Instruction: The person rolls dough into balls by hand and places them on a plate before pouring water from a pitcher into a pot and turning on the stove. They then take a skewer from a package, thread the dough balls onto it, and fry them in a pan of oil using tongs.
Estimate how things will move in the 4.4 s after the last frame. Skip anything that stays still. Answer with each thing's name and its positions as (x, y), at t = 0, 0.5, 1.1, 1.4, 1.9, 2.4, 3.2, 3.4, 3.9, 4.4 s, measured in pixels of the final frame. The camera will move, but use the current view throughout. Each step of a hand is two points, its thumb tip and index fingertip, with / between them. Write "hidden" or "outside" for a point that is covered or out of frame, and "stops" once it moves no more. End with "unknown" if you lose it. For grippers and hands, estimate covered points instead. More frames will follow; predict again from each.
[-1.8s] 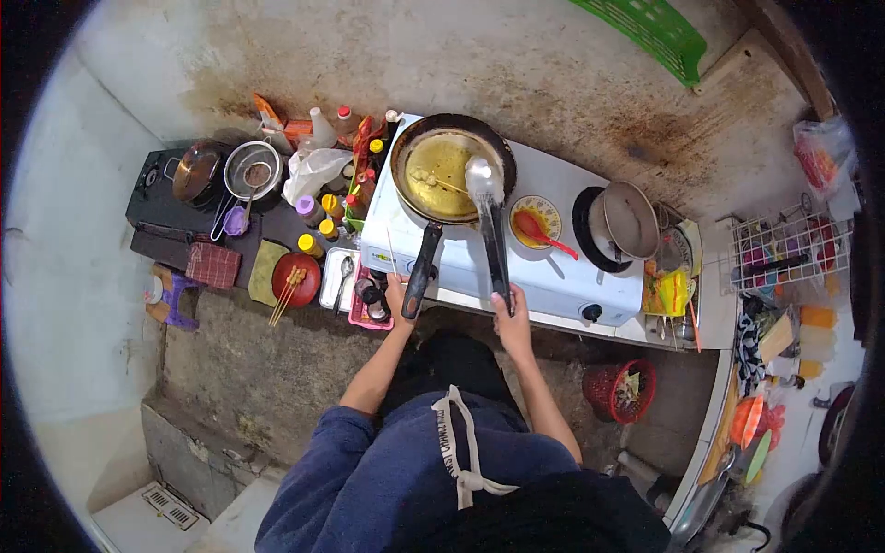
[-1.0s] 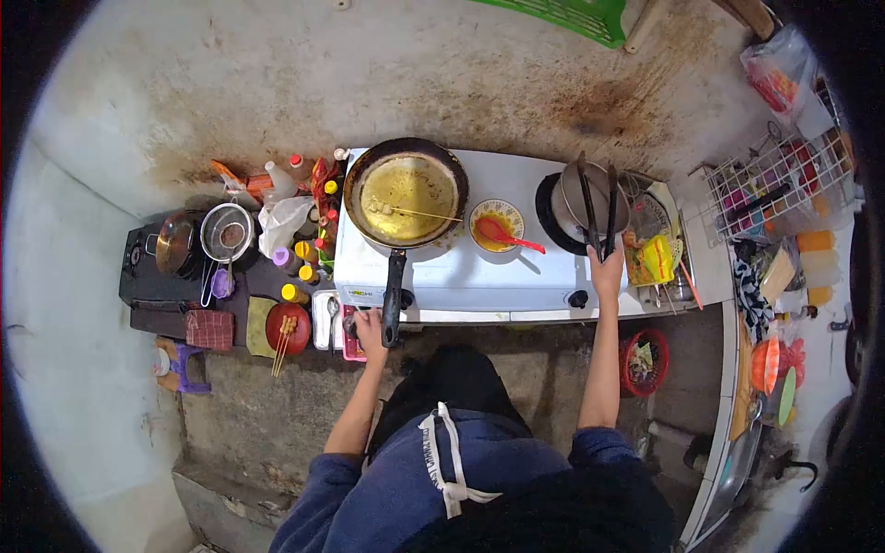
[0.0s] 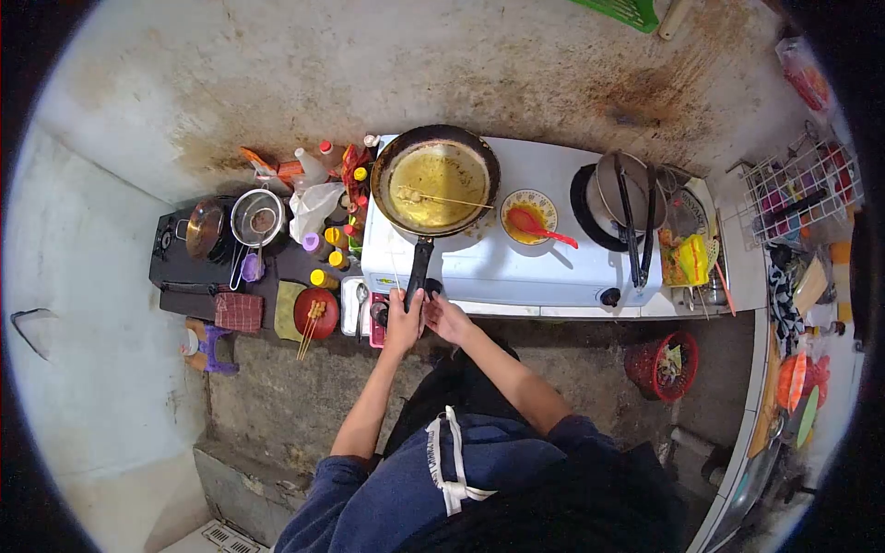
black frying pan: (434, 181) (400, 166) (394, 156) (406, 161) (430, 175) (437, 177) (447, 175) stops
black-handled metal tongs: (636, 221) (636, 221) (636, 221) (636, 221) (636, 221) (643, 225) (737, 337) (721, 347) (725, 299) (725, 299)
bamboo skewer: (398, 285) (357, 254) (347, 248) (359, 255) (395, 284) (405, 279) (613, 308) (656, 314) (733, 323) (744, 295)
left hand: (419, 291)/(409, 297) (392, 287)/(380, 293) (381, 282)/(371, 290) (392, 284)/(379, 292) (419, 286)/(408, 292) (427, 287)/(418, 293) (553, 318)/(552, 318) (678, 352)/(668, 363) (725, 340)/(720, 348) (744, 303)/(740, 308)
right hand: (434, 292)/(425, 297) (429, 288)/(417, 288) (430, 289)/(421, 288) (431, 290)/(421, 293) (630, 275)/(647, 275) (644, 268)/(639, 273) (700, 394)/(714, 373) (694, 385)/(707, 378) (713, 324)/(723, 325) (712, 320)/(721, 317)

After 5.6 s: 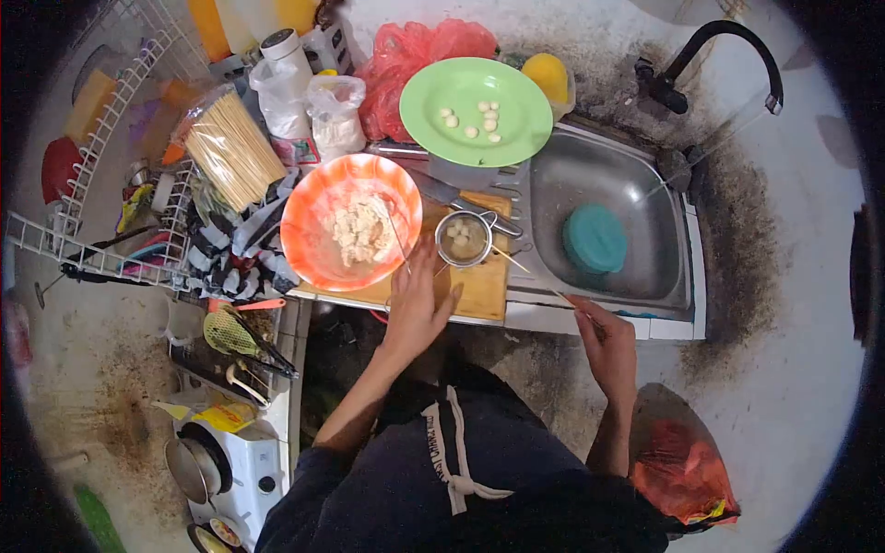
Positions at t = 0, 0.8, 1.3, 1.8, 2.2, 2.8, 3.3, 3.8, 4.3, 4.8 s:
bamboo skewer: (532, 275) (504, 256) (501, 255) (490, 249) (518, 268) (501, 279) (495, 277) (490, 274) (482, 265) (471, 249)
left hand: (453, 289)/(434, 253) (451, 270)/(431, 238) (450, 270)/(430, 239) (451, 271)/(431, 238) (451, 270)/(429, 241) (463, 250)/(462, 232) stops
right hand: (581, 316)/(575, 292) (551, 278)/(542, 267) (550, 276)/(539, 262) (537, 263)/(529, 252) (562, 299)/(558, 287) (534, 319)/(531, 305) (527, 316)/(523, 300) (520, 314)/(517, 299) (512, 299)/(508, 286) (506, 289)/(502, 275)

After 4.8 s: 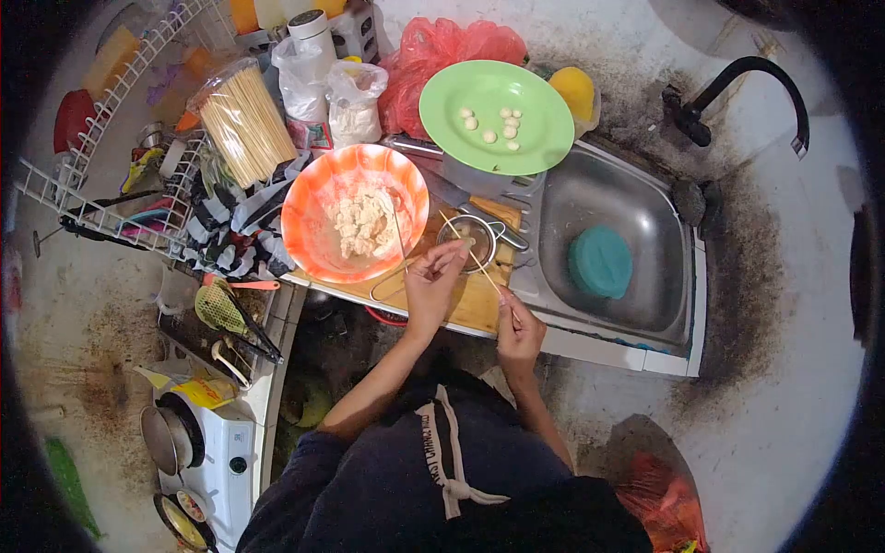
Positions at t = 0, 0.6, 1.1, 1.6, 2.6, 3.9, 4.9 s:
bamboo skewer: (474, 257) (501, 268) (523, 285) (514, 288) (541, 272) (508, 281) (510, 285)
small boiled dough ball: (467, 245) (493, 259) (515, 273) (503, 273) (526, 256) (501, 271) (500, 269)
small boiled dough ball: hidden hidden hidden hidden hidden (472, 218) (488, 241)
left hand: (463, 256)/(462, 242) (466, 260)/(446, 224) (459, 265)/(469, 234) (460, 263)/(470, 229) (471, 246)/(474, 226) (459, 226)/(469, 208) (480, 249)/(482, 231)
right hand: (505, 302)/(503, 287) (529, 317)/(524, 304) (546, 331)/(543, 319) (545, 329)/(545, 313) (576, 315)/(572, 299) (541, 339)/(541, 321) (534, 337)/(534, 319)

